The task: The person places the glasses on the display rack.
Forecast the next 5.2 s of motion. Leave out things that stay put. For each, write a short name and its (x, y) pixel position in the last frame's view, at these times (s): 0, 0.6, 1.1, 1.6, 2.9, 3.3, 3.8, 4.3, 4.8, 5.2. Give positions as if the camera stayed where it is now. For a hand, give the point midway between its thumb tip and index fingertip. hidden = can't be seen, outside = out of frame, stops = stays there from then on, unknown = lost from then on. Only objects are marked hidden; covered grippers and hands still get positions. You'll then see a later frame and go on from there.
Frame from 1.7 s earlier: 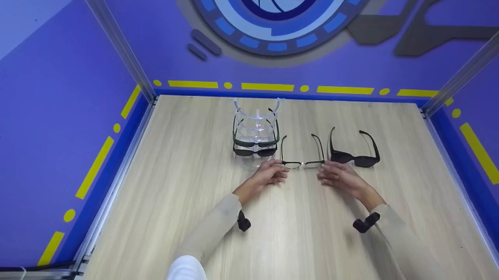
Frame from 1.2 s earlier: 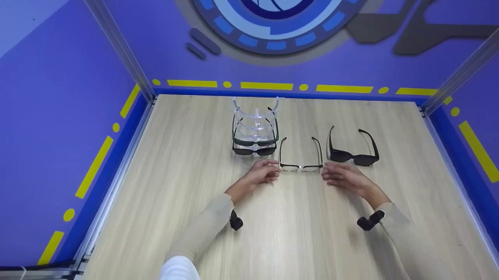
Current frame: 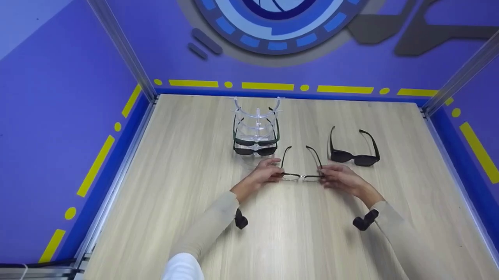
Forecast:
thin-framed clear eyeglasses: (302, 177) (302, 178) (304, 182) (309, 185) (319, 182) (321, 179) (321, 177) (318, 174) (313, 173) (308, 172)
left hand: (285, 169) (286, 169) (287, 172) (289, 174) (298, 172) (300, 168) (299, 165) (296, 162) (290, 161) (284, 160)
right hand: (321, 173) (324, 170) (327, 174) (331, 177) (345, 171) (348, 167) (348, 165) (347, 163) (343, 162) (336, 161)

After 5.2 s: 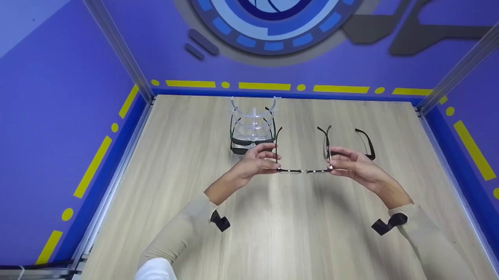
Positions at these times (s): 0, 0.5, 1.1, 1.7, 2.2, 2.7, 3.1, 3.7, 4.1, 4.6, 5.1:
thin-framed clear eyeglasses: (304, 171) (294, 169) (285, 169) (277, 163) (275, 164) (271, 155) (267, 150) (259, 140) (256, 135) (255, 130) (253, 131)
left hand: (280, 159) (270, 157) (260, 157) (253, 153) (250, 154) (246, 146) (242, 141) (237, 133) (235, 127) (234, 122) (233, 122)
right hand: (332, 159) (323, 157) (312, 156) (305, 150) (302, 149) (298, 142) (294, 138) (287, 129) (284, 124) (282, 121) (279, 122)

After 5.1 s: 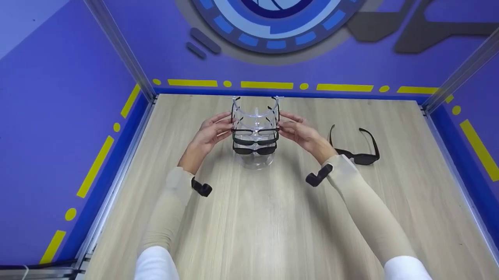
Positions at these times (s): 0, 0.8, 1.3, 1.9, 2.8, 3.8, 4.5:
left hand: (235, 122) (234, 123) (231, 126) (227, 133) (235, 157) (270, 170) (290, 175)
right hand: (282, 122) (282, 124) (284, 127) (292, 132) (309, 157) (333, 165) (359, 169)

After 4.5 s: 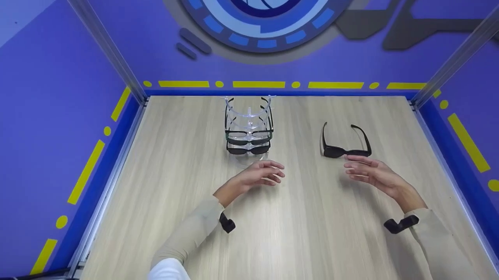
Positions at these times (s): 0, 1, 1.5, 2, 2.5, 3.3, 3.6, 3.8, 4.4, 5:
thick-framed black sunglasses: (345, 152) (345, 152) (345, 152) (345, 152) (345, 152) (345, 152) (346, 152) (345, 152) (348, 157) (350, 164)
left hand: (284, 173) (298, 170) (305, 167) (312, 164) (315, 156) (323, 151) (325, 151) (326, 150) (325, 151) (329, 156)
right hand: (352, 165) (376, 169) (388, 171) (389, 164) (389, 158) (379, 150) (374, 151) (373, 151) (374, 154) (378, 160)

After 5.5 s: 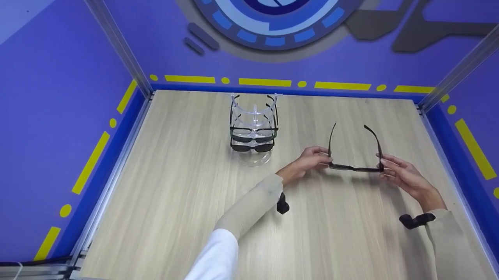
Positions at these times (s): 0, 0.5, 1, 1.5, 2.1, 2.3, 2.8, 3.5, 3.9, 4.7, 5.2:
thick-framed black sunglasses: (355, 169) (357, 170) (355, 171) (357, 171) (355, 170) (357, 171) (358, 170) (353, 166) (351, 165) (347, 157) (346, 153)
left hand: (334, 161) (336, 161) (334, 161) (333, 157) (334, 154) (335, 155) (335, 154) (330, 149) (326, 146) (321, 137) (320, 132)
right hand: (381, 162) (383, 163) (383, 165) (384, 161) (385, 162) (388, 163) (388, 162) (386, 159) (384, 156) (380, 148) (380, 145)

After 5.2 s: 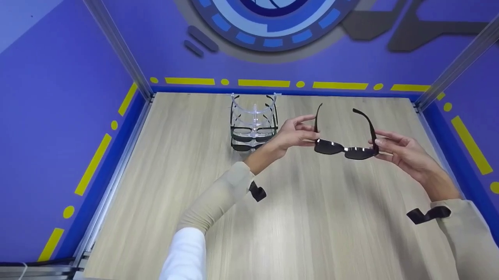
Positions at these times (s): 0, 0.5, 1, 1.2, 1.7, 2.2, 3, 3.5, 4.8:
thick-framed black sunglasses: (345, 149) (336, 141) (325, 135) (321, 132) (308, 125) (293, 117) (270, 116) (262, 116) (255, 115)
left hand: (319, 130) (311, 122) (300, 116) (296, 113) (284, 107) (267, 101) (244, 101) (237, 103) (231, 104)
right hand: (378, 141) (372, 134) (361, 127) (357, 124) (342, 118) (326, 110) (302, 106) (294, 108) (285, 108)

